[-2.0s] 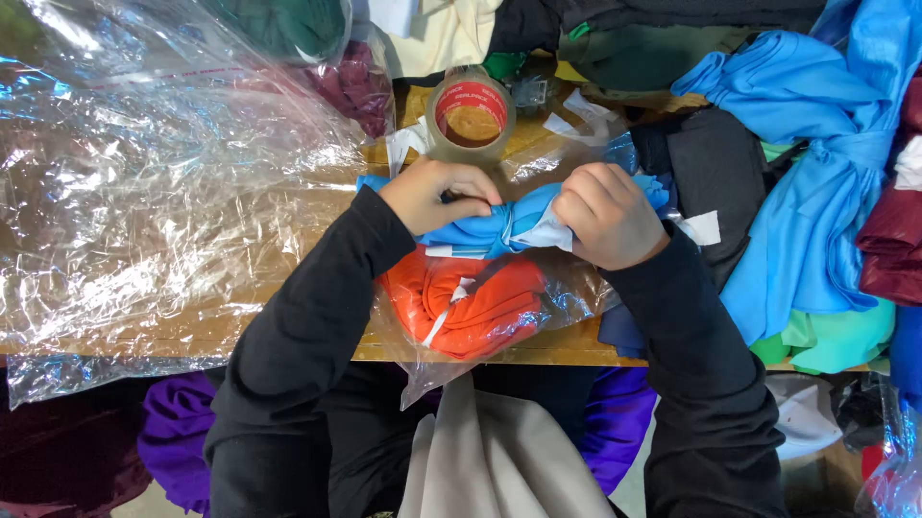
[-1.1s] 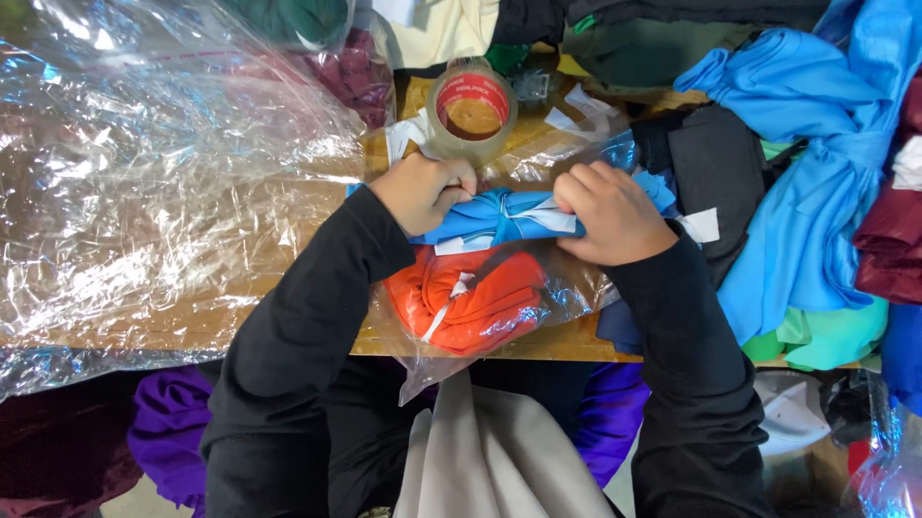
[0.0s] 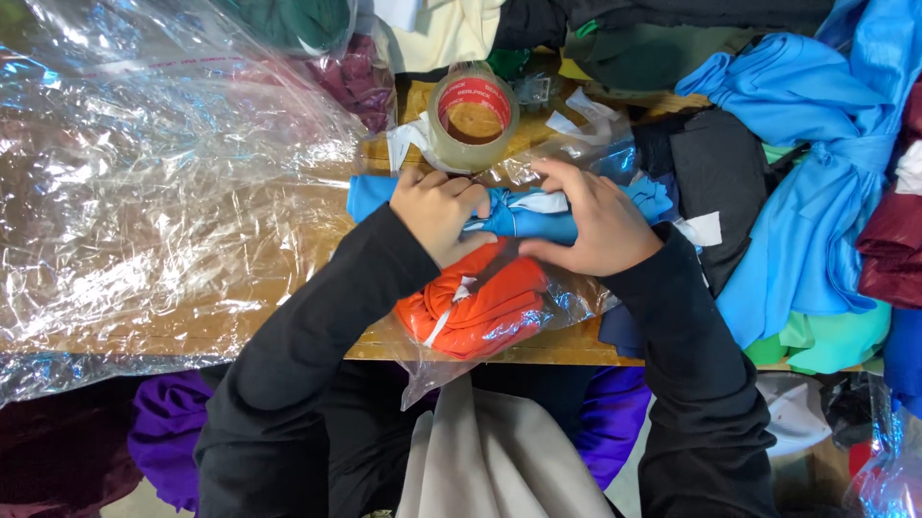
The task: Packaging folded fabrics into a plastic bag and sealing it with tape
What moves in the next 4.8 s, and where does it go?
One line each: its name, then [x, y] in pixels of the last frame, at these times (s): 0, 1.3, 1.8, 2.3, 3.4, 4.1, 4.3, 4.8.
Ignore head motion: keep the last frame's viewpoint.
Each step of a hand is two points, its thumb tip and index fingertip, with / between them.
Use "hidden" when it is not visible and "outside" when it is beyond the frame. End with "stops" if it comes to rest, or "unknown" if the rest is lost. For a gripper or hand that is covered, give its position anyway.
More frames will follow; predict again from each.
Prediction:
left hand: [489, 240]/[475, 214] [470, 242]/[463, 232] [504, 220]/[506, 221] [481, 173]/[460, 202] [503, 193]/[469, 162] [518, 211]/[518, 190] [515, 210]/[501, 172] [512, 200]/[508, 183]
right hand: [522, 250]/[535, 162] [545, 174]/[565, 181] [535, 182]/[533, 208] [523, 195]/[526, 168] [510, 211]/[529, 167] [518, 204]/[506, 170] [521, 191]/[514, 175] [520, 193]/[511, 192]

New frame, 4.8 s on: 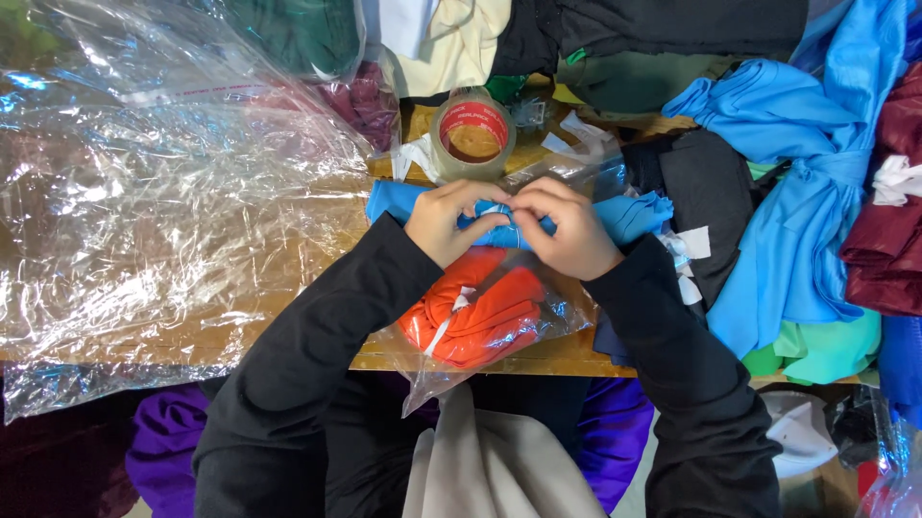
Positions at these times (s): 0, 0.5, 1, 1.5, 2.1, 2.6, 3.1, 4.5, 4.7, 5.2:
rolled light blue fabric with white tie: [513, 222] [512, 222] [509, 223] [511, 222] [509, 224] [507, 224] [511, 225] [520, 262] [534, 228] [504, 206]
left hand: [508, 215]/[504, 199] [501, 211]/[486, 217] [501, 207]/[499, 219] [492, 203]/[488, 213] [491, 199]/[473, 233] [494, 208]/[481, 234] [481, 209]/[485, 183] [463, 231]/[505, 244] [524, 272]/[513, 177] [478, 168]/[496, 159]
right hand: [516, 209]/[507, 208] [517, 215]/[523, 189] [507, 216]/[513, 218] [499, 229]/[522, 226] [503, 219]/[507, 230] [514, 219]/[517, 228] [562, 216]/[567, 218] [550, 332]/[532, 230] [538, 274]/[567, 210] [525, 266]/[553, 211]

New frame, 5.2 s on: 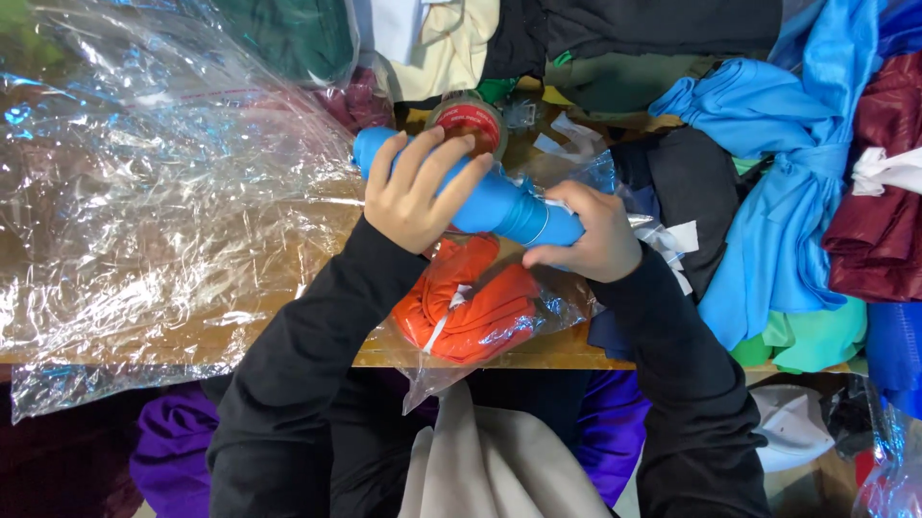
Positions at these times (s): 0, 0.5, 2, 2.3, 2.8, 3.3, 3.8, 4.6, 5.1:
rolled light blue fabric with white tie: [497, 203] [520, 239] [688, 182] [673, 227] [697, 234] [673, 272] [607, 250] [555, 281] [555, 281]
orange fabric bundle with white tie: [465, 305] [465, 305] [465, 305] [465, 305] [465, 305] [465, 305] [458, 304] [445, 286] [440, 289]
clear plastic packaging bag: [516, 278] [516, 278] [551, 267] [549, 272] [549, 272] [556, 291] [526, 284] [516, 271] [506, 271]
left hand: [471, 165]/[488, 157] [510, 239]/[524, 192] [616, 181]/[607, 184] [601, 206]/[599, 209] [613, 188]/[610, 190] [653, 218]/[648, 218] [434, 248]/[405, 224] [417, 172]/[435, 155] [403, 167]/[420, 147]
right hand: [519, 262]/[546, 207] [500, 321]/[518, 201] [755, 133]/[691, 123] [696, 160]/[634, 197] [666, 210]/[623, 173] [588, 246]/[598, 231] [538, 295]/[513, 242] [489, 283]/[458, 228] [442, 254]/[437, 232]

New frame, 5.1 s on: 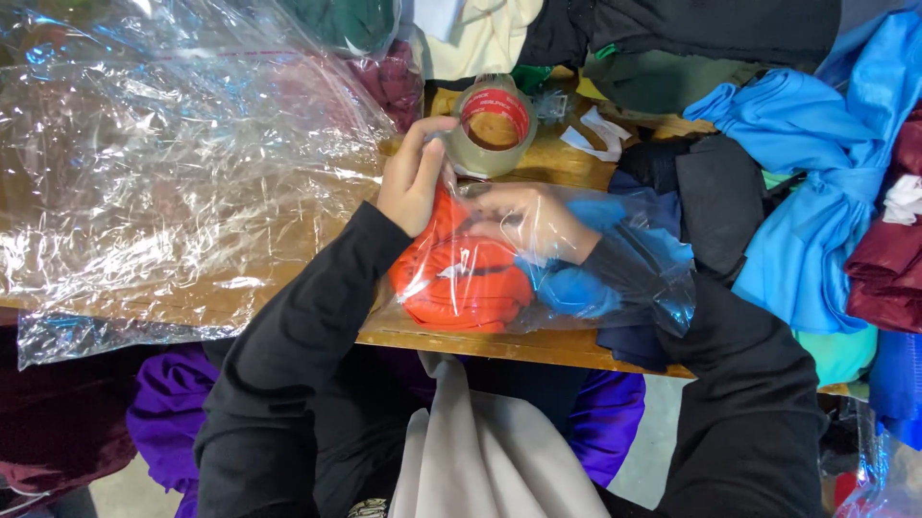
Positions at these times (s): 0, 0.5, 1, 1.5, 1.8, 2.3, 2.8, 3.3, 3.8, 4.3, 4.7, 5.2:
rolled light blue fabric with white tie: [588, 270] [588, 270] [588, 270] [588, 270] [588, 270] [588, 270] [588, 270] [582, 279] [537, 239] [538, 234] [542, 234] [544, 226]
left hand: [433, 143]/[452, 124] [437, 150]/[456, 125] [441, 148]/[449, 118] [441, 149]/[451, 127] [455, 266]/[435, 188] [496, 337]/[480, 224] [483, 339]/[476, 247] [486, 336]/[474, 252] [483, 339]/[476, 253] [488, 342]/[474, 249] [488, 341]/[475, 248] [490, 341]/[452, 213]
right hand: [462, 236]/[460, 213] [461, 232]/[464, 226] [474, 265]/[454, 214] [491, 335]/[444, 209] [481, 313]/[450, 224] [485, 280]/[453, 203] [494, 259]/[460, 200] [580, 315]/[562, 228] [530, 249]/[534, 230] [508, 269]/[500, 256] [519, 275]/[511, 265] [519, 278]/[491, 258]

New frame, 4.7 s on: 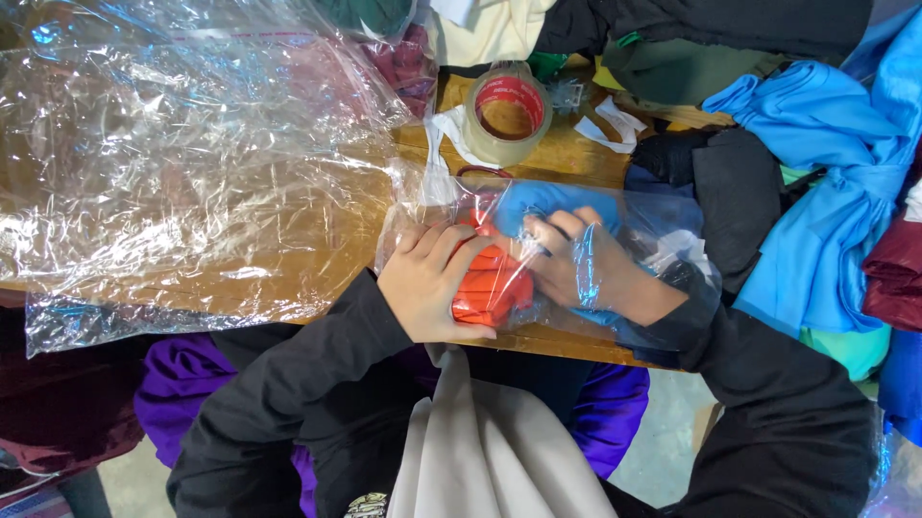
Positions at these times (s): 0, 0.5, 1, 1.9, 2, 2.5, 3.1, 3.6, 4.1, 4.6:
rolled light blue fabric with white tie: [559, 230] [560, 222] [546, 214] [556, 215] [552, 212] [554, 211] [531, 218] [530, 217] [550, 221] [545, 225]
orange fabric bundle with white tie: [478, 273] [480, 271] [483, 278] [481, 273] [480, 272] [482, 275] [455, 263] [454, 267] stops
left hand: [497, 335]/[487, 242] [500, 335]/[465, 207] [498, 349]/[484, 220] [502, 332]/[476, 222] [500, 330]/[475, 222] [500, 336]/[477, 227] [644, 285]/[659, 234] [436, 217]/[389, 164] [449, 224]/[414, 176] [451, 229]/[417, 177]
right hand: [529, 269]/[521, 259] [528, 272]/[501, 252] [493, 266]/[493, 255] [499, 270]/[498, 250] [500, 277]/[503, 253] [519, 284]/[519, 259] [540, 258]/[542, 195] [515, 258]/[492, 251] [499, 276]/[483, 263] [507, 297]/[478, 272]

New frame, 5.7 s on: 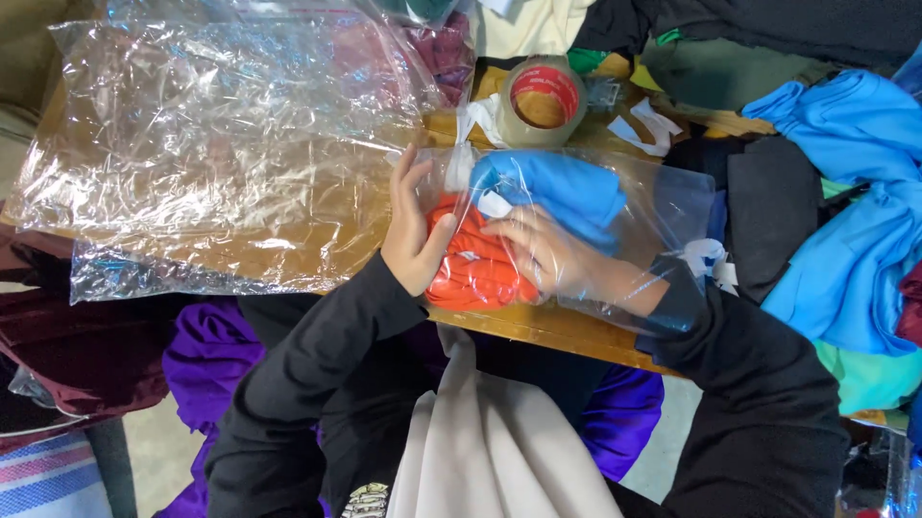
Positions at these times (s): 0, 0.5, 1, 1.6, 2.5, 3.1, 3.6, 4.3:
rolled light blue fabric with white tie: [552, 199] [563, 229] [567, 223] [568, 227] [572, 229] [567, 241] [553, 224] [516, 208]
orange fabric bundle with white tie: [475, 256] [479, 281] [483, 274] [486, 279] [494, 284] [502, 287] [506, 285] [497, 304]
clear plastic packaging bag: [565, 239] [583, 274] [578, 268] [583, 273] [587, 271] [589, 277] [583, 268] [581, 273]
left hand: [452, 218]/[432, 164] [470, 261]/[458, 185] [496, 316]/[468, 209] [502, 335]/[486, 234] [502, 338]/[493, 241] [501, 335]/[499, 245] [510, 340]/[512, 245] [610, 236]/[598, 212]
right hand: [515, 257]/[480, 230] [501, 299]/[472, 248] [522, 283]/[490, 240] [522, 292]/[489, 236] [525, 301]/[509, 249] [561, 288]/[545, 247] [546, 274]/[529, 225] [534, 279]/[554, 269]

